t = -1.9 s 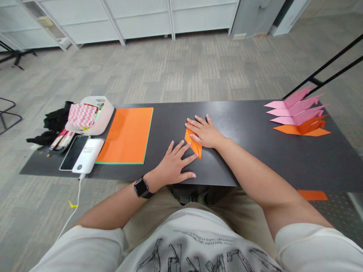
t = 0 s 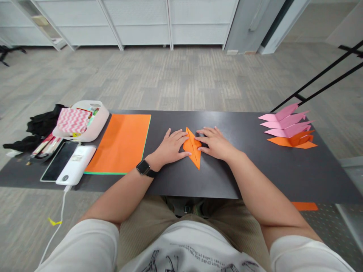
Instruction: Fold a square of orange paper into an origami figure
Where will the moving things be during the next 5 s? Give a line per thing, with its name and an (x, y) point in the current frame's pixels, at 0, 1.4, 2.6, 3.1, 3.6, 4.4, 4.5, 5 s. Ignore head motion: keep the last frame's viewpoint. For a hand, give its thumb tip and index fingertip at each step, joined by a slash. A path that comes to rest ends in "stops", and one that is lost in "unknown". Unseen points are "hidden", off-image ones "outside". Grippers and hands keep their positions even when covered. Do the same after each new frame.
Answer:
folded orange origami paper: (193, 147) (190, 140) (190, 141) stops
left hand: (189, 153)/(190, 139) (186, 146)/(190, 145) (187, 147)/(187, 147) (186, 146)/(184, 147) stops
right hand: (199, 148)/(194, 140) (198, 148)/(193, 146) stops

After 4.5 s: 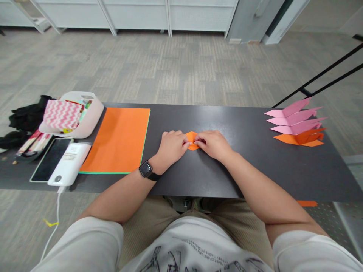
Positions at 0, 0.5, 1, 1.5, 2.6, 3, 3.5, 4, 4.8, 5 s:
left hand: (189, 143)/(185, 145) (190, 143)/(185, 145) (190, 143)/(185, 144) (190, 143)/(188, 144) (198, 160)/(193, 148) (201, 161)/(196, 147) (203, 163)/(199, 147) (199, 161)/(195, 147) (185, 163)/(180, 153) (196, 166)/(194, 156)
right hand: (196, 142)/(196, 144) (196, 142)/(196, 143) (196, 142)/(196, 143) (197, 142)/(196, 143) (198, 143)/(198, 141) (208, 143)/(206, 139) (203, 144)/(205, 142) (198, 142)/(194, 142) (196, 144)/(193, 146) (196, 146)/(194, 147)

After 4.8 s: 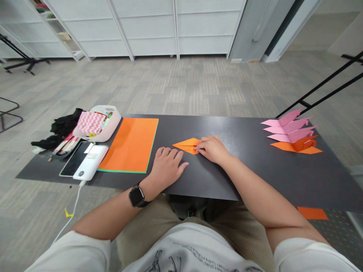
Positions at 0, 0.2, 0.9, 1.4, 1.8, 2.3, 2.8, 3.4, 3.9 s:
left hand: (187, 164)/(182, 156) (196, 167)/(195, 158) (203, 160)/(198, 153) (194, 157)/(194, 156) (187, 144)/(190, 144) (193, 154)/(193, 148) (192, 151)/(193, 150) (190, 149)/(191, 152) (190, 148)/(192, 146)
right hand: (197, 149)/(195, 151) (197, 150)/(195, 152) (207, 153)/(204, 155) (207, 147)/(198, 148) (204, 151)/(198, 151) (198, 150)/(195, 150) stops

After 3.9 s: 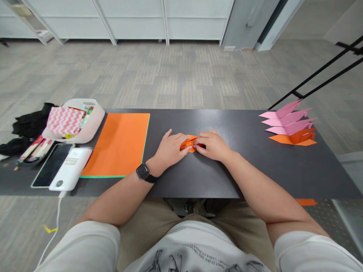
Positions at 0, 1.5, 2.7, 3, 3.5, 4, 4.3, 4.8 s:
left hand: (188, 146)/(189, 143) (188, 144)/(188, 146) (185, 147)/(190, 149) (184, 147)/(190, 148) (183, 147)/(189, 150) (182, 147)/(189, 149) (183, 146)/(189, 149) (185, 156)/(188, 151)
right hand: (195, 146)/(195, 148) (195, 145)/(196, 146) (195, 144)/(195, 146) (195, 144)/(195, 145) (199, 144)/(200, 142) (202, 144)/(197, 144) (196, 149)/(191, 151) (196, 149)/(194, 152)

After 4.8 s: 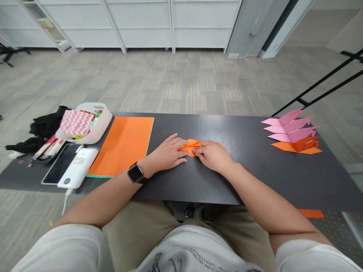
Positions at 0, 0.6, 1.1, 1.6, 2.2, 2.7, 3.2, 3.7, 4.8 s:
folded orange origami paper: (192, 147) (189, 147) (191, 148) (193, 148) (195, 148) (196, 147) (192, 144) (194, 139) (192, 144)
left hand: (186, 160)/(189, 154) (180, 160)/(183, 156) (183, 158)/(186, 153) (187, 155)/(186, 156) (191, 151)/(190, 152) (192, 150)/(191, 151) (191, 147)/(191, 131) (184, 141)/(187, 141) (191, 152)/(190, 151)
right hand: (198, 153)/(195, 156) (197, 153)/(194, 154) (196, 155)/(194, 155) (203, 155)/(202, 157) (204, 148)/(200, 150) (203, 144)/(200, 143) (203, 143)/(202, 144) (201, 143)/(197, 136) (198, 149)/(194, 150)

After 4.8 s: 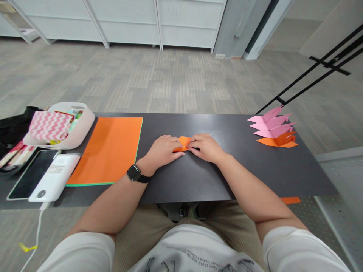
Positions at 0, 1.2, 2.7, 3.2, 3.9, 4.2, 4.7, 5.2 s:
right hand: (189, 149)/(186, 149) (190, 149)/(189, 151) (190, 148)/(190, 149) (190, 147)/(190, 149) (189, 148)/(190, 149) (191, 148)/(191, 149) (200, 143)/(201, 143) (187, 148)/(189, 148)

